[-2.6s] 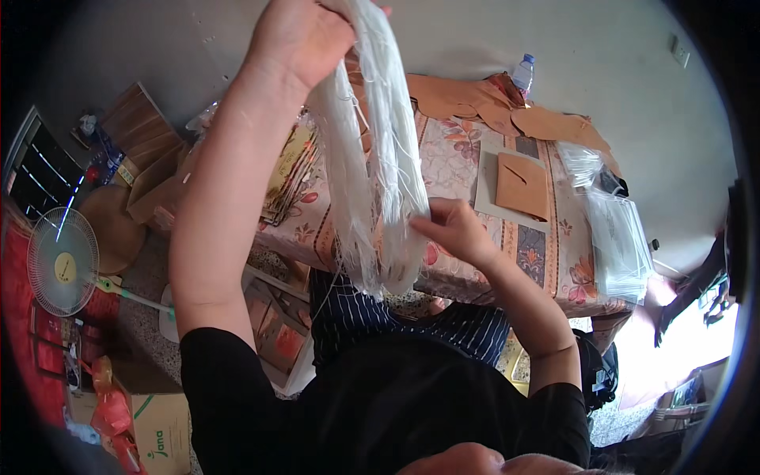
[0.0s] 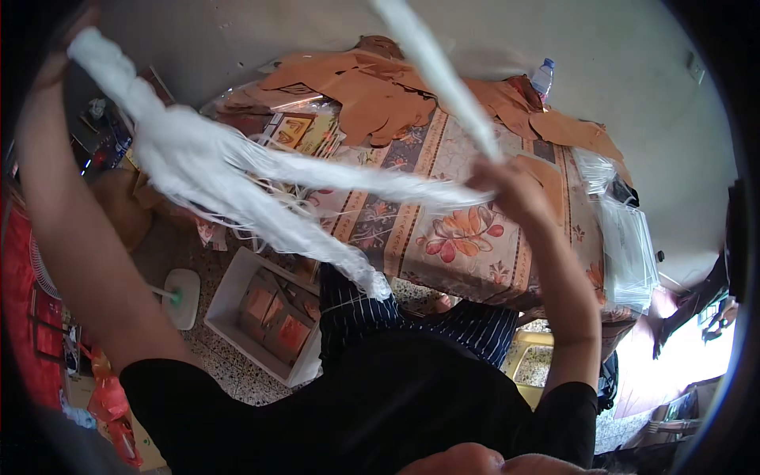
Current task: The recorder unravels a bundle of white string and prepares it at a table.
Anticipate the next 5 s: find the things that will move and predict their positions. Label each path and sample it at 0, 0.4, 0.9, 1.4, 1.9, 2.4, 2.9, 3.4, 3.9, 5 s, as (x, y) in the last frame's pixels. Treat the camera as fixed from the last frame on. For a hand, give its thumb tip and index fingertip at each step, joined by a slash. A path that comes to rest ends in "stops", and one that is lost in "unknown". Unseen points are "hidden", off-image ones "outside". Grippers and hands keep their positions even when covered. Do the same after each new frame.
bundle of white string: (255, 184) (335, 272) (386, 212) (442, 145) (411, 324) (434, 322) (430, 317) (437, 319) (415, 304) (415, 304)
single white string strand: hidden hidden hidden hidden hidden hidden hidden hidden (440, 293) (448, 185)
right hand: (474, 161)/(469, 173) (679, 111)/(675, 84) unknown

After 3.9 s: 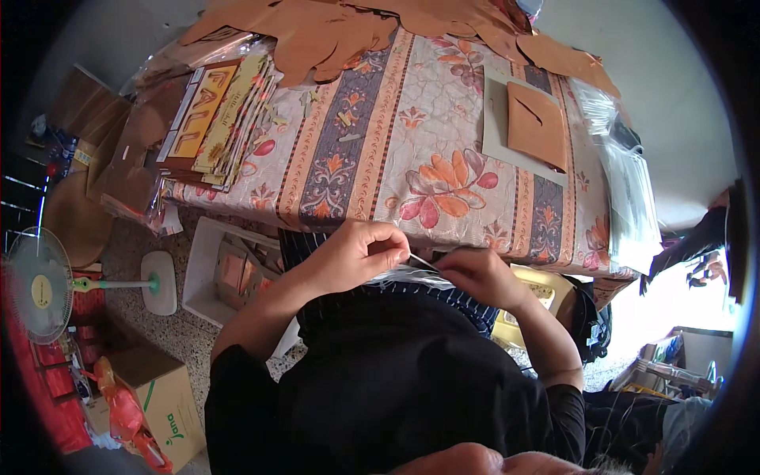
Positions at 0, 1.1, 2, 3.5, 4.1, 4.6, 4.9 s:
single white string strand: (422, 261) (422, 129) (409, 117) (364, 39) outside (118, 87) (110, 166)
left hand: (403, 256)/(402, 254) (390, 121)/(392, 128) (399, 112)/(403, 113) outside/(337, 2) unknown
right hand: (451, 274)/(446, 263) (453, 126)/(455, 138) (420, 119)/(422, 125) (459, 127)/(465, 133) outside (298, 62)/(298, 79) (377, 119)/(383, 131)

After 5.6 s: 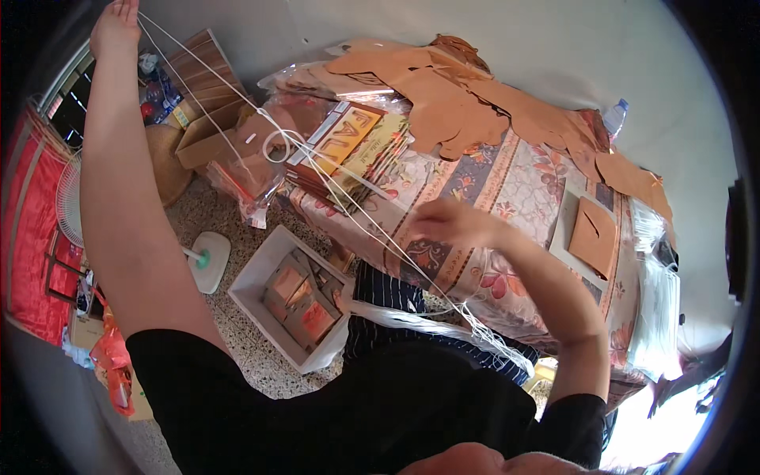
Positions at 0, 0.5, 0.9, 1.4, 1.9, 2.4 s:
single white string strand: (279, 131) (251, 171) (244, 188) (276, 191) (450, 245) (268, 179)
single white string strand: (374, 190) (512, 232) (480, 257) (480, 257) hidden hidden
left hand: (109, 9)/outside (114, 67)/(119, 61) (80, 90)/(92, 64) (111, 71)/(113, 72) (436, 267)/(445, 262) (126, 75)/(135, 70)
right hand: (419, 229)/(416, 228) (661, 178)/(656, 178) (516, 205)/(491, 178) (415, 271)/(425, 277) (450, 234)/(453, 246) (453, 237)/(442, 226)

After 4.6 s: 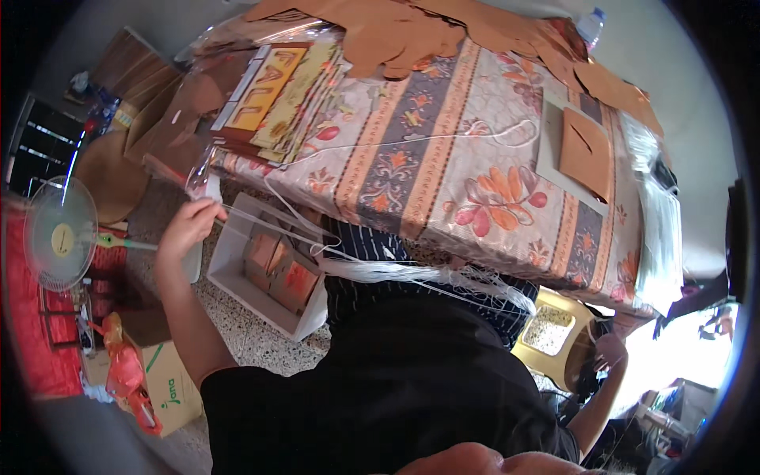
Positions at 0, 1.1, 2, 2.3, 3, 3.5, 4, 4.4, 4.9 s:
single white string strand: (321, 246) (440, 207) (237, 197) (195, 196) (330, 7) (409, 50) (368, 39) (426, 167) (541, 118)
left hand: (218, 207)/(221, 221) (183, 98)/(200, 89) unknown
right hand: (597, 347)/(595, 345) (425, 194)/(429, 210) (441, 218)/(446, 229) (407, 192)/(410, 191) (400, 46)/(392, 72) (690, 132)/(689, 152) (636, 272)/(632, 279) (628, 216)/(621, 213) (555, 120)/(546, 145)

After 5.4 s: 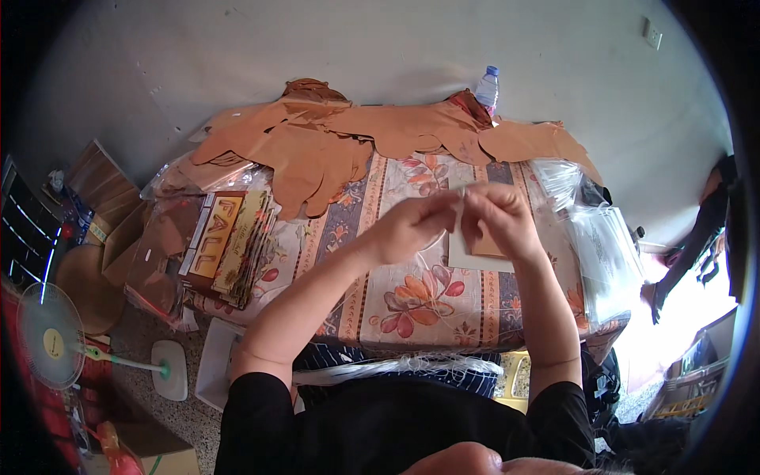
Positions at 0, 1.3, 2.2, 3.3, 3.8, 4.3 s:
single white string strand: (460, 204) (440, 213) (430, 224) (275, 254) stops
single white string strand: hidden hidden hidden (356, 261) (357, 261) (339, 198)
left hand: (454, 210)/(454, 224) (436, 212)/(437, 227) (427, 217)/(425, 220) (266, 245)/(268, 237) (310, 278)/(302, 279) (168, 154)/(192, 144)
right hand: (468, 199)/(453, 206) (452, 216)/(441, 224) (437, 229)/(433, 236) (457, 201)/(440, 211) (441, 214)/(426, 221) (467, 251)/(471, 270)

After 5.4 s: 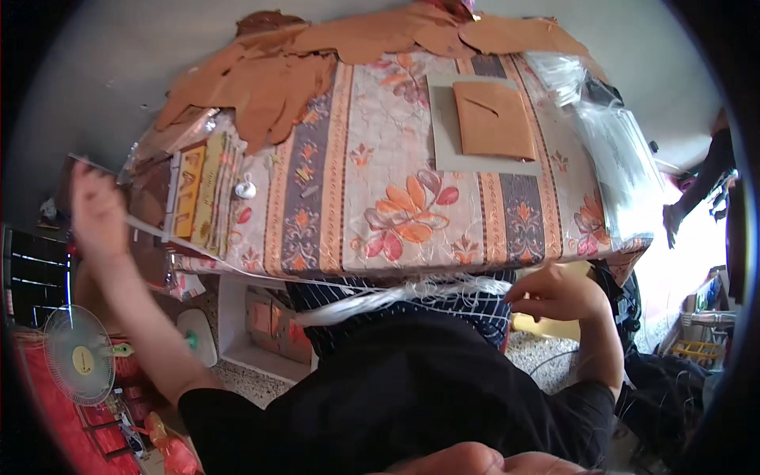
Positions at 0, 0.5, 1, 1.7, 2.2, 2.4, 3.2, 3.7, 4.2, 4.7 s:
single white string strand: (243, 271) (403, 132) (370, 165) (383, 170) (408, 175) (421, 180) (435, 132) (429, 118) (439, 97) (429, 122)
left hand: (89, 183)/(94, 159) (405, 142)/(413, 120) (423, 100)/(434, 108) (430, 105)/(433, 120) (430, 118)/(434, 133) (437, 124)/(440, 140) (419, 106)/(425, 126) (418, 107)/(426, 127) (426, 114)/(431, 132) (425, 118)/(424, 128)
right hand: (518, 304)/(513, 301) (411, 135)/(419, 164) (459, 89)/(444, 100) (447, 104)/(429, 119) (447, 109)/(436, 122) (449, 107)/(439, 120) (446, 113)/(432, 127) (443, 117)/(433, 122) (451, 105)/(434, 112) (435, 123)/(427, 122)

